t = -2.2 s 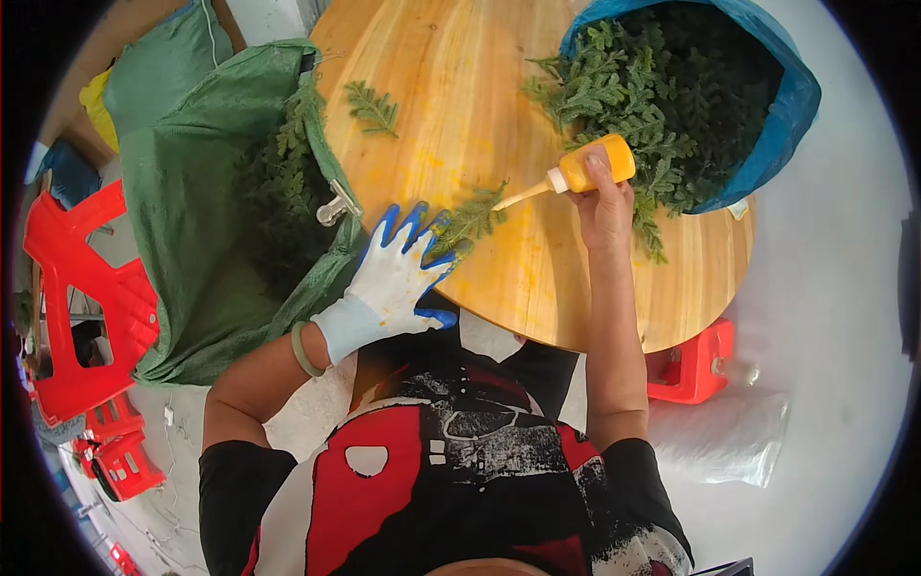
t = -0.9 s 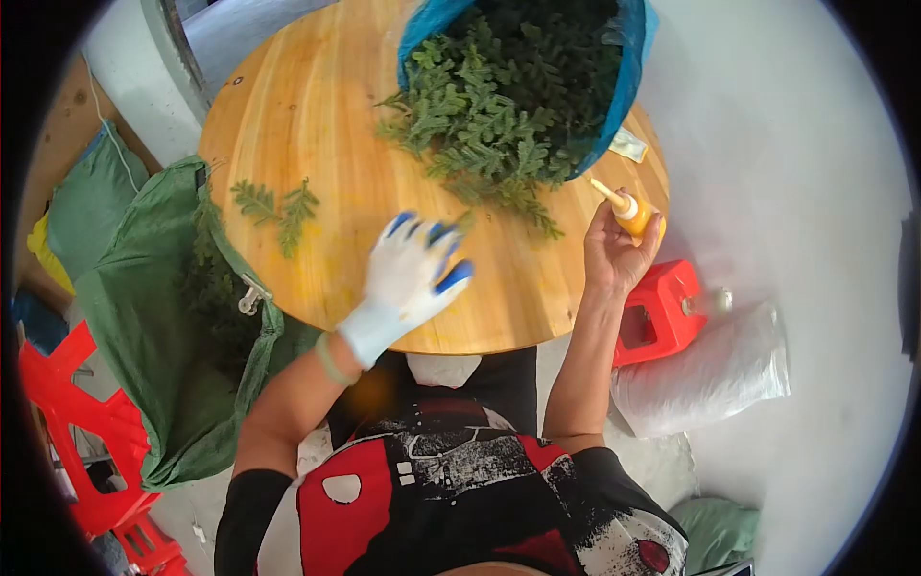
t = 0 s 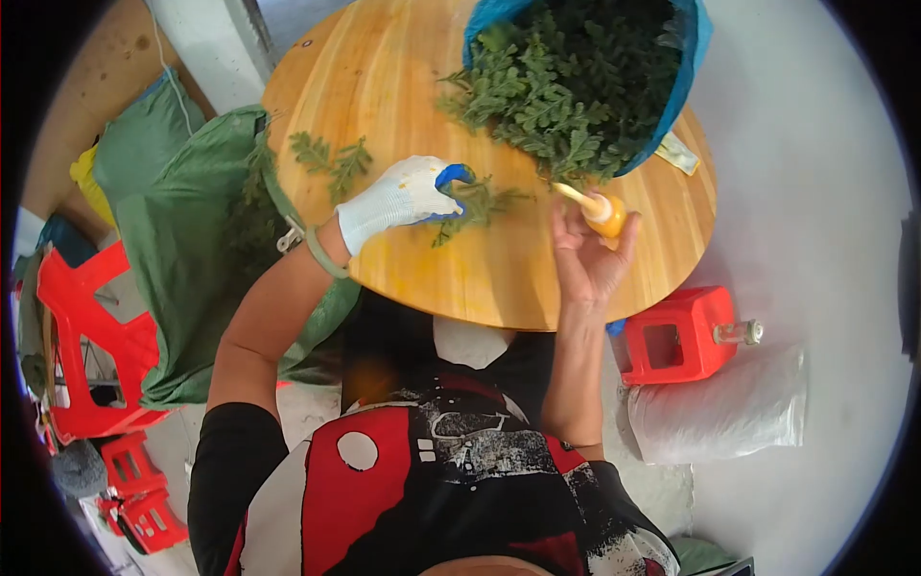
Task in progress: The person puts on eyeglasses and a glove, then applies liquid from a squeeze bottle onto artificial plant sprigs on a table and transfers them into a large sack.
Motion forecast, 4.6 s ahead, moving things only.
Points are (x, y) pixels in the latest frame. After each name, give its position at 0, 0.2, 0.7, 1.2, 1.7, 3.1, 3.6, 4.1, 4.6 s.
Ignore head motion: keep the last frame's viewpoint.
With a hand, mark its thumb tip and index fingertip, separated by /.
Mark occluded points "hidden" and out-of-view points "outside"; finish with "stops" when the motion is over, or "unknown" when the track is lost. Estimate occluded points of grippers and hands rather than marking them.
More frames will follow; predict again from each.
yellow squeeze bottle: (602, 213) (557, 190) (532, 197) (634, 214) (558, 193) (522, 217) (529, 216) (530, 218) (560, 219)
green artificial sprig: (475, 206) (464, 190) (445, 181) (431, 232) stops
left hand: (459, 214)/(455, 189) (437, 189)/(429, 163) (419, 194)/(412, 174) (384, 261)/(371, 229) (398, 288)/(416, 230) (403, 309)/(420, 247) stops
right hand: (638, 216)/(608, 198) (584, 188)/(558, 178) (555, 191)/(529, 184) (660, 216)/(641, 202) (594, 185)/(561, 175) (523, 211)/(525, 201) (527, 212)/(530, 203) (529, 214)/(532, 204) (559, 214)/(563, 206)

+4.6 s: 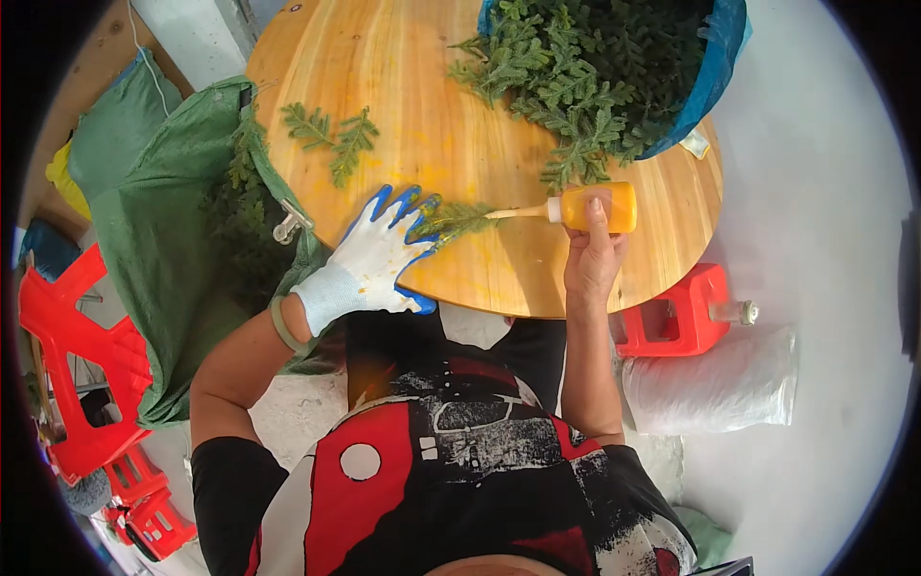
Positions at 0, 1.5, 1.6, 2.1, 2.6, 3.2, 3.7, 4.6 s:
yellow squeeze bottle: (594, 207) (677, 234) (682, 240) (651, 228) (564, 201) (561, 203) (591, 204) (535, 209)
green artificial sprig: (455, 220) (395, 130) stops
green artificial sprig: hidden (566, 184) (566, 184) (521, 229) (480, 227) (478, 232) (470, 235) (464, 241)
left hand: (426, 299)/(442, 234) (521, 264)/(515, 200) (553, 234)/(540, 176) (507, 246)/(506, 192) (427, 258)/(410, 195) (474, 317)/(472, 246) (458, 324)/(466, 262) (460, 326)/(467, 265)
right hand: (595, 204)/(596, 193) (698, 240)/(696, 228) (706, 248)/(691, 233) (679, 231)/(651, 208) (586, 191)/(561, 187) (583, 193)/(559, 189) (611, 197)/(586, 187) (556, 201)/(529, 190)

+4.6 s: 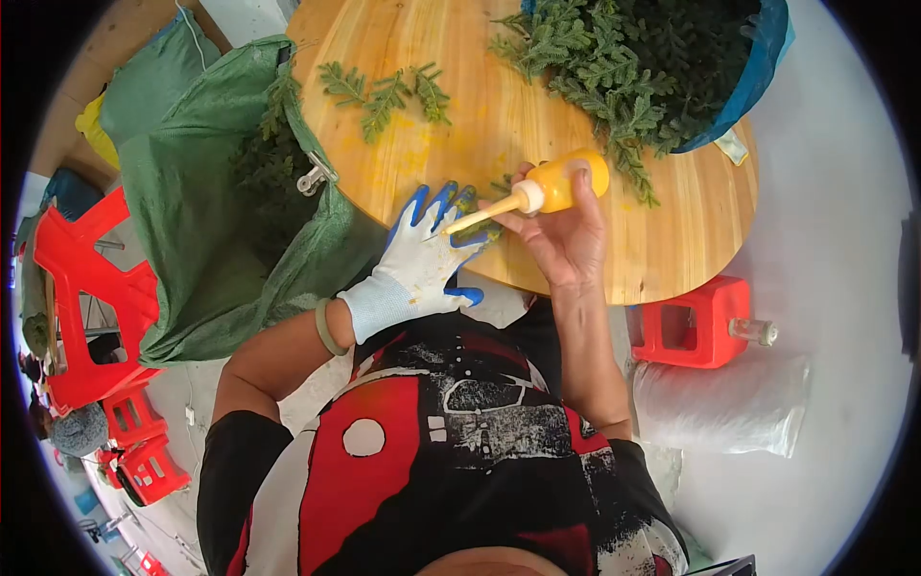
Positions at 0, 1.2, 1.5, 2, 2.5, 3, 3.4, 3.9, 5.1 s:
yellow squeeze bottle: (563, 181) (560, 188) (632, 199) (598, 187) (609, 179) (632, 179) (651, 177) (676, 186) (718, 264)
green artificial sprig: (486, 206) (485, 205) (486, 204) (488, 204) (489, 203) (491, 205) (492, 204) (493, 202) (424, 125)
right hand: (584, 174)/(558, 163) (579, 178)/(556, 169) (647, 195)/(629, 179) (603, 187)/(596, 171) (608, 179)/(609, 161) (632, 179)/(634, 164) (652, 177)/(655, 163) (682, 181)/(681, 173) (740, 271)/(723, 247)

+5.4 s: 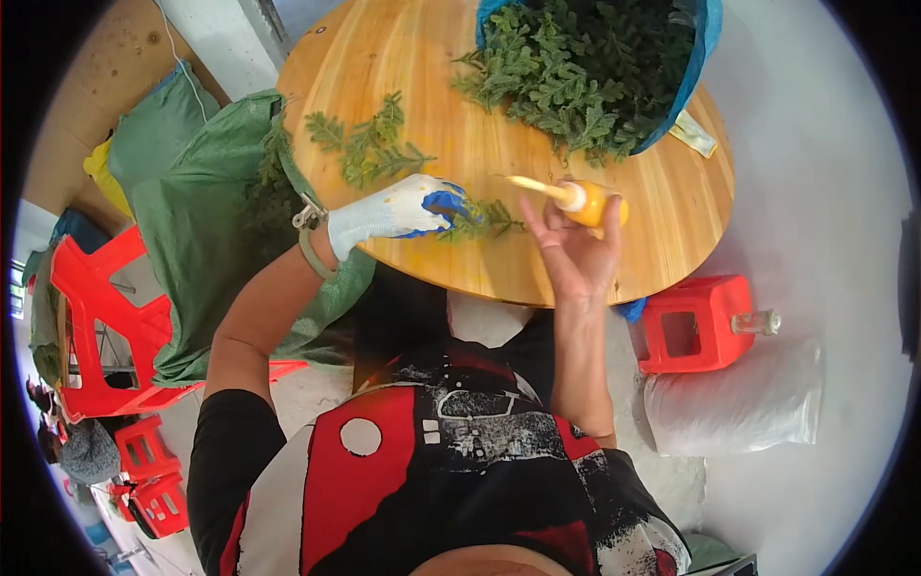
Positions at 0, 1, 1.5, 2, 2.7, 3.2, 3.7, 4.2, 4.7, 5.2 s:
yellow squeeze bottle: (589, 203) (550, 200) (561, 204) (539, 192) (574, 203) (605, 214) (626, 222) (660, 234) (681, 249) (674, 247)
green artificial sprig: (482, 220) (459, 229) (460, 230) (462, 229) (463, 229) (468, 228) (469, 226) hidden hidden hidden
left hand: (443, 227)/(463, 222) (441, 297)/(449, 242) (438, 302)/(446, 249) (438, 302)/(449, 249) (440, 299)/(450, 246) (440, 302)/(457, 241) (443, 302)/(460, 240) (458, 250)/(462, 219) (459, 120)/(438, 105) (486, 173)/(451, 171)
right hand: (619, 198)/(588, 185) (570, 190)/(547, 186) (563, 200)/(558, 185) (534, 189)/(541, 172) (572, 199)/(577, 188) (606, 210)/(607, 199) (629, 218)/(629, 211) (670, 233)/(666, 220) (701, 252)/(683, 234) (695, 249)/(679, 232)

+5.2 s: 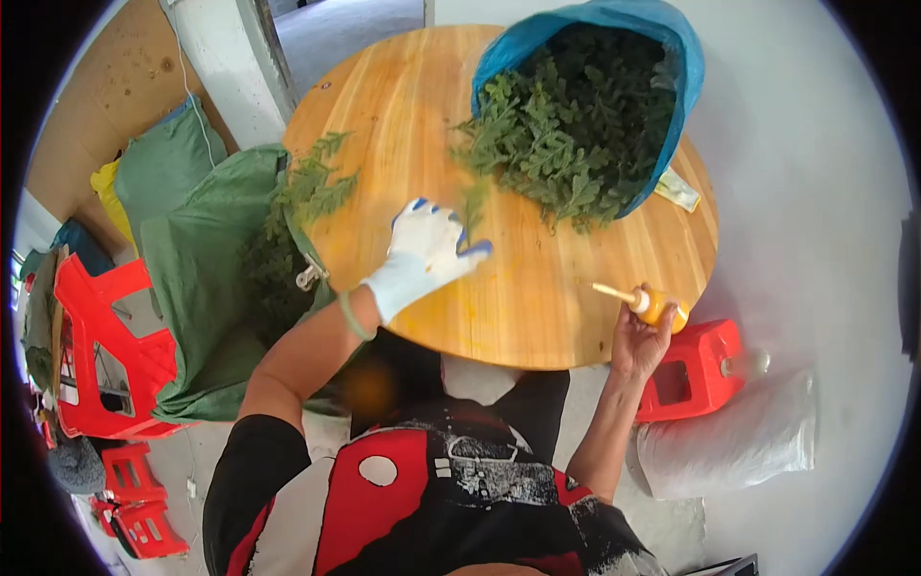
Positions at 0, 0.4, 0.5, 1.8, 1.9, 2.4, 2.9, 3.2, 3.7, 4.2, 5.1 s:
yellow squeeze bottle: (655, 307) (652, 297) (649, 295) (523, 241) (520, 241) (520, 242) (521, 243) (523, 245) (591, 271) (562, 262) (582, 256)
green artificial sprig: (472, 206) (445, 234) (442, 230) (469, 281) (465, 279) (460, 274) (464, 282) (461, 283) (471, 276) stops
left hand: (478, 246)/(446, 243) (428, 238)/(443, 202) (426, 241)/(443, 206) (441, 349)/(469, 295) (440, 349)/(467, 296) (454, 336)/(459, 273) (453, 347)/(458, 292) (455, 352)/(461, 300) (454, 351)/(458, 301) unknown
right hand: (674, 307)/(659, 291) (675, 296)/(652, 279) (672, 294)/(648, 276) (540, 228)/(517, 228) (532, 227)/(513, 228) (534, 229)/(516, 230) (533, 233)/(514, 234) (541, 233)/(517, 233) (599, 265)/(589, 255) (565, 258)/(564, 251) (581, 252)/(586, 241)

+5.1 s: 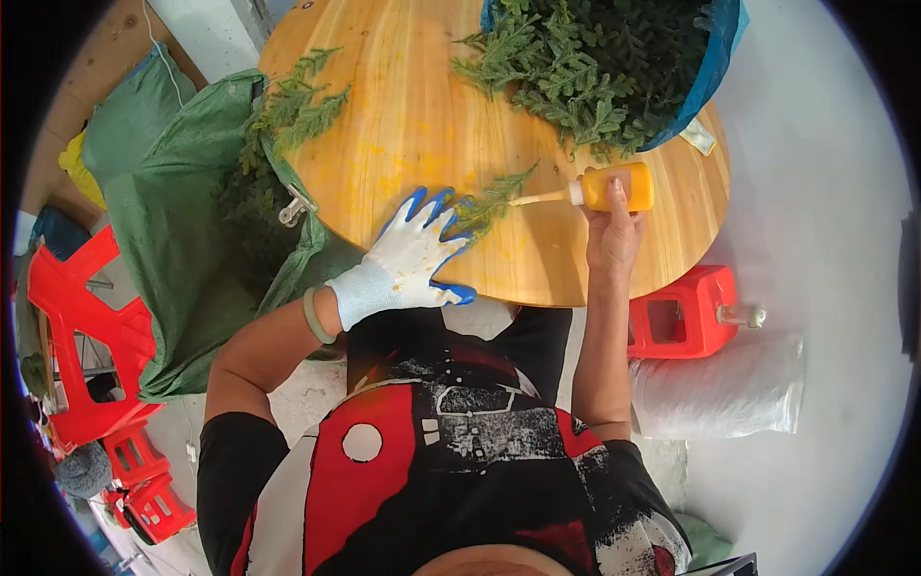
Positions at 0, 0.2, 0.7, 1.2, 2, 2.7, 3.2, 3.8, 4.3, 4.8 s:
yellow squeeze bottle: (612, 189) (610, 185) (625, 179) (637, 174) (676, 211) (680, 233) (572, 180) (533, 177) (580, 184) (555, 184)
green artificial sprig: (491, 202) (492, 202) (493, 201) (493, 200) (359, 96) stops
green artificial sprig: hidden hidden hidden hidden hidden (477, 107) (466, 207) (451, 199) (465, 198) hidden
left hand: (467, 291)/(472, 232) (467, 291)/(473, 231) (466, 291)/(475, 230) (468, 291)/(477, 230) (401, 174)/(372, 138) (446, 122)/(438, 117) (430, 227)/(428, 220) (438, 262)/(444, 196) (419, 288)/(447, 223) unknown
right hand: (613, 184)/(616, 173) (612, 183)/(614, 171) (629, 174)/(628, 166) (642, 167)/(642, 162) (687, 208)/(683, 198) (704, 238)/(680, 215) (602, 173)/(567, 159) (553, 165)/(530, 161) (592, 176)/(575, 166) (555, 179)/(557, 166)

